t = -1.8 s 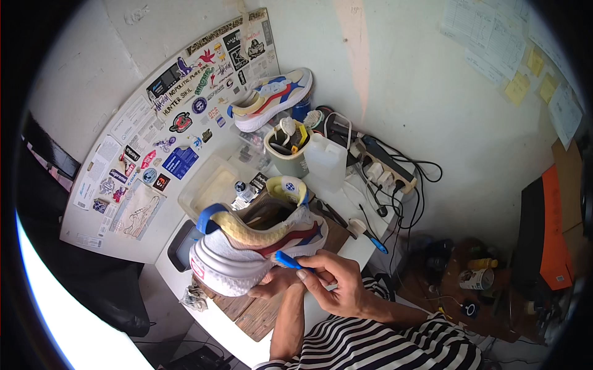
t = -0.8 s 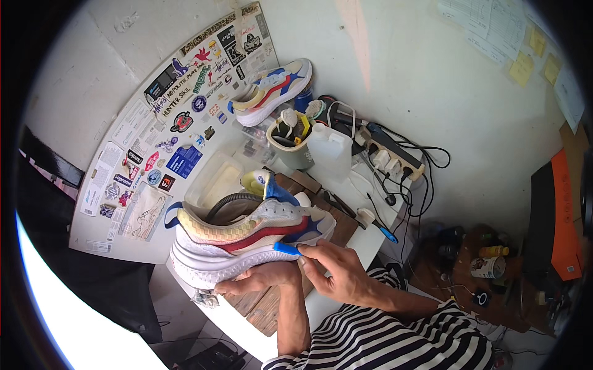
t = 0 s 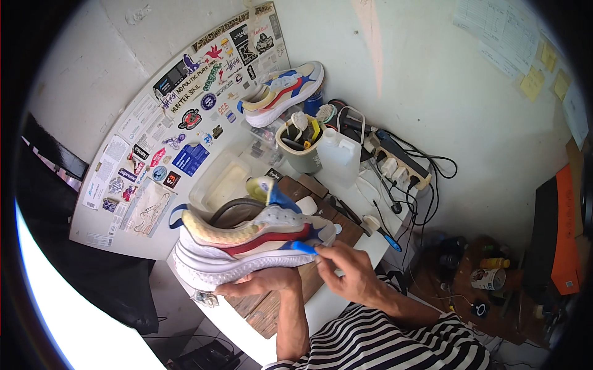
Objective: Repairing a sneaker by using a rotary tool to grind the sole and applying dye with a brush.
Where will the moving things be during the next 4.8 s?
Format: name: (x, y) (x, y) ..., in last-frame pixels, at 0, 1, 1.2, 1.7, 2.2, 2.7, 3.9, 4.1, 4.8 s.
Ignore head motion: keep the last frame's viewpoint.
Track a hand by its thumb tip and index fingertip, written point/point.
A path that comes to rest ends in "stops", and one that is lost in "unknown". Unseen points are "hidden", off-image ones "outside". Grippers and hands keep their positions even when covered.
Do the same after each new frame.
white sneaker with red stripe and blue tongue: (250, 239) (237, 246) (234, 246) (244, 235) (237, 240) (239, 239) (233, 249) (234, 250) (229, 251)
thin blue wire brush: (315, 252) (349, 228) (347, 234) (313, 257) (332, 246) (337, 243) (318, 253) (332, 242) (342, 235)
left hand: (211, 288)/(201, 253) (196, 296)/(188, 254) (183, 289)/(182, 251) (185, 274)/(185, 237) (180, 280)/(180, 240) (183, 281)/(181, 240) (184, 300)/(181, 256) (187, 298)/(184, 256) (181, 307)/(175, 268)
right hand: (321, 261)/(321, 250) (343, 238)/(345, 229) (345, 240)/(348, 229) (326, 257)/(321, 249) (339, 249)/(334, 242) (337, 247)/(334, 241) (326, 257)/(324, 250) (332, 250)/(331, 241) (340, 242)/(342, 230)

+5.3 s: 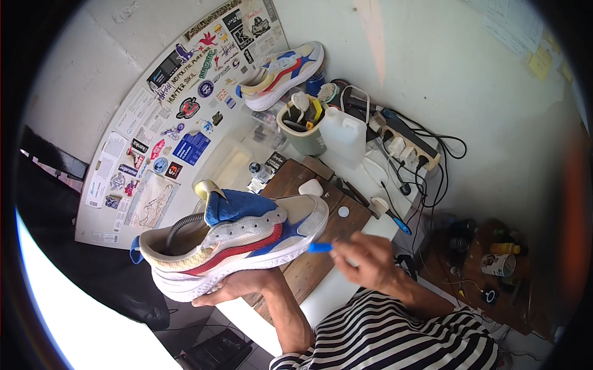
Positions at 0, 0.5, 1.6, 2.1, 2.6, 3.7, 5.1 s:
white sneaker with red stripe and blue tongue: (232, 242) (251, 255) (261, 253) (260, 256) (268, 253) (276, 254) (273, 249)
thin blue wire brush: (331, 248) (364, 237) (349, 239) (337, 249) (368, 225) (363, 251) (352, 247)
left hand: (191, 303)/(181, 259) (217, 305)/(205, 261) (226, 295)/(220, 259) (221, 291)/(219, 258) (227, 285)/(222, 256) (233, 265)/(241, 234) (234, 293)/(228, 259)
right hand: (333, 252)/(334, 242) (359, 239)/(360, 233) (346, 252)/(343, 243) (339, 258)/(335, 251) (369, 233)/(370, 224) (368, 255)/(365, 247) (354, 254)/(352, 241)

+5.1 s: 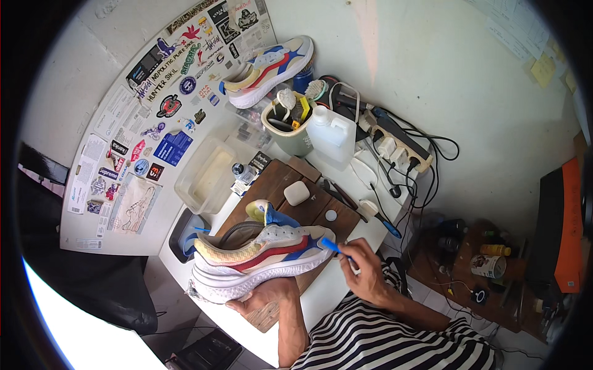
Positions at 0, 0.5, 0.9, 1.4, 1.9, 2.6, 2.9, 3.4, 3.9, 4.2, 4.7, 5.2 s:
white sneaker with red stripe and blue tongue: (258, 256) (251, 260) (254, 257) (253, 257) (252, 254) (251, 253) (252, 253) (254, 255) (254, 258) (255, 258) (250, 256) (244, 261)
thin blue wire brush: (340, 252) (325, 260) (314, 271) (343, 245) (336, 248) (327, 255) (332, 249) (333, 254) (350, 241) (349, 241) (336, 255) (321, 225)
left hand: (219, 303)/(212, 266) (216, 303)/(205, 264) (226, 310)/(211, 277) (218, 302)/(206, 267) (217, 301)/(203, 265) (212, 297)/(198, 266) (214, 299)/(201, 267) (217, 302)/(205, 262) (216, 304)/(207, 263) (215, 301)/(205, 263) (210, 294)/(203, 258) (196, 297)/(194, 259)
right hand: (342, 259)/(340, 246) (332, 265)/(328, 252) (326, 273)/(318, 261) (346, 249)/(343, 239) (341, 252)/(337, 242) (331, 261)/(326, 252) (334, 255)/(330, 245) (336, 260)/(333, 248) (351, 245)/(348, 235) (350, 245)/(347, 235) (336, 258)/(330, 248) (328, 236)/(321, 220)

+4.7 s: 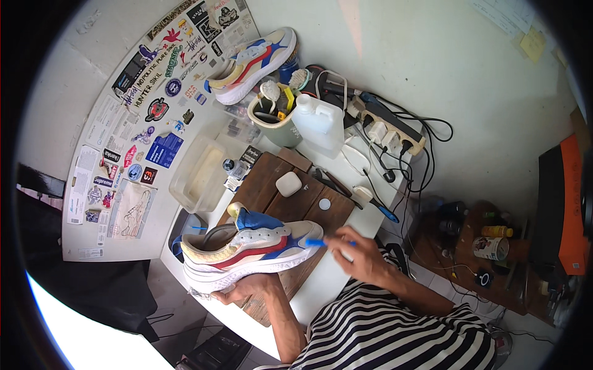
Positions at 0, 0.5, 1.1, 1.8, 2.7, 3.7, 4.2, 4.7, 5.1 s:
white sneaker with red stripe and blue tongue: (248, 251) (242, 255) (247, 247) (246, 248) (251, 250) (265, 271) (282, 268) (287, 264) (287, 247)
thin blue wire brush: (329, 243) (313, 214) (311, 219) stops
white-headed brush with blue and black handle: (376, 202) (376, 202) (377, 191) (336, 221) (340, 221) (329, 239) (273, 287) (320, 186) (331, 278)
left hand: (210, 291)/(203, 256) (197, 294)/(193, 258) (205, 281)/(201, 256) (202, 280)/(203, 251) (201, 279)/(203, 247) (221, 245)/(265, 202) (240, 282)/(280, 250) (240, 241)/(274, 213) (234, 220)/(264, 202)
right hand: (334, 247)/(327, 238) (325, 225)/(316, 210) (374, 198)/(377, 183) (334, 224)/(323, 211) (340, 228)/(327, 215) (336, 240)/(323, 224) (291, 297)/(267, 290) (325, 191)/(316, 173) (347, 286)/(328, 282)

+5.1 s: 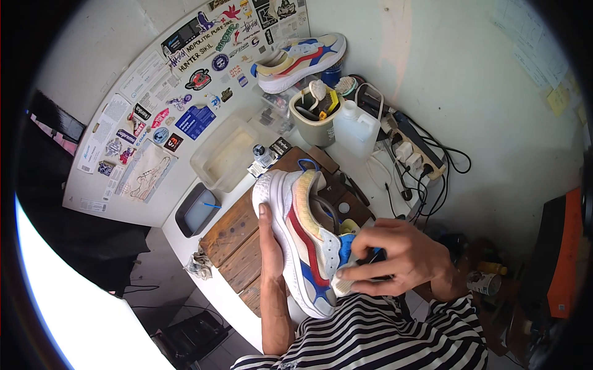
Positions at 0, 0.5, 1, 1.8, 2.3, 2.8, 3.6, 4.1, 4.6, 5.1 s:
white sneaker with red stripe and blue tongue: (304, 240) (310, 242) (319, 240) (309, 255) (272, 248) (239, 231) (259, 238) (281, 237) stops
thin blue wire brush: (336, 217) (336, 217) (336, 217) (336, 217) (336, 217) (336, 217) (350, 200) (369, 154) hidden hidden
white-headed brush with blue and black handle: (355, 272) (349, 243) (372, 226) (368, 213) (400, 168) (377, 184) stops
left hand: (259, 203)/(288, 193) (276, 208)/(301, 200) (294, 224)/(291, 201) (251, 250)/(270, 220) (204, 249)/(209, 219) (209, 281)/(200, 243) (237, 302)/(219, 262) (235, 267)/(227, 240) (237, 271)/(215, 247) (218, 237)/(214, 214)
right hand: (358, 286)/(343, 279) (351, 268)/(347, 264) (363, 238)/(355, 224) (359, 221)/(348, 211) (404, 182)/(400, 164) (381, 196)/(385, 177) (359, 216)/(363, 210) (374, 160)/(379, 150) (309, 99)/(315, 95) (268, 159)/(272, 144)

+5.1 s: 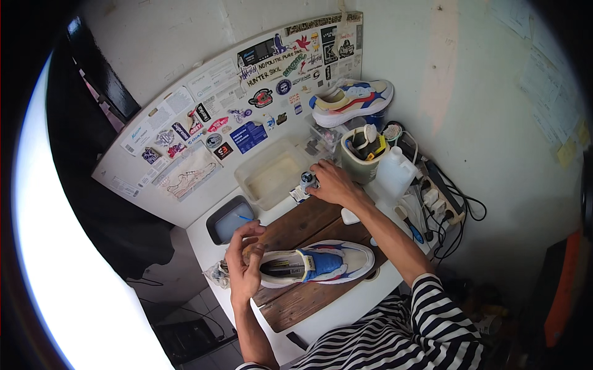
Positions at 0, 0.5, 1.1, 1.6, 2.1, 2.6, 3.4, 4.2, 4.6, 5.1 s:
small dye bottle in black and white carton holder: (308, 183) (308, 182) (304, 185) (308, 213) (304, 218) (304, 219) (305, 213) (307, 210) (298, 202) (313, 189)
small black bottle cap: (307, 177) (308, 175) (304, 176) (307, 206) (305, 207) (304, 208) (306, 197) (340, 212) (327, 217) (326, 218)
left hand: (258, 249)/(258, 227) (268, 226)/(267, 210) (302, 214)/(292, 189) (307, 235)/(300, 211) (302, 223)/(302, 208) (305, 224)/(303, 213) (306, 221)/(300, 210) (310, 231)/(302, 204) (301, 223)/(292, 200) (312, 213)/(305, 190)
right hand: (309, 186)/(314, 174) (303, 191)/(314, 177) (303, 195)/(310, 176) (312, 221)/(307, 203) (303, 216)/(307, 200) (315, 214)/(305, 202) (315, 205)/(303, 199) (343, 222)/(341, 208) (332, 227)/(330, 213) (334, 210)/(338, 188)

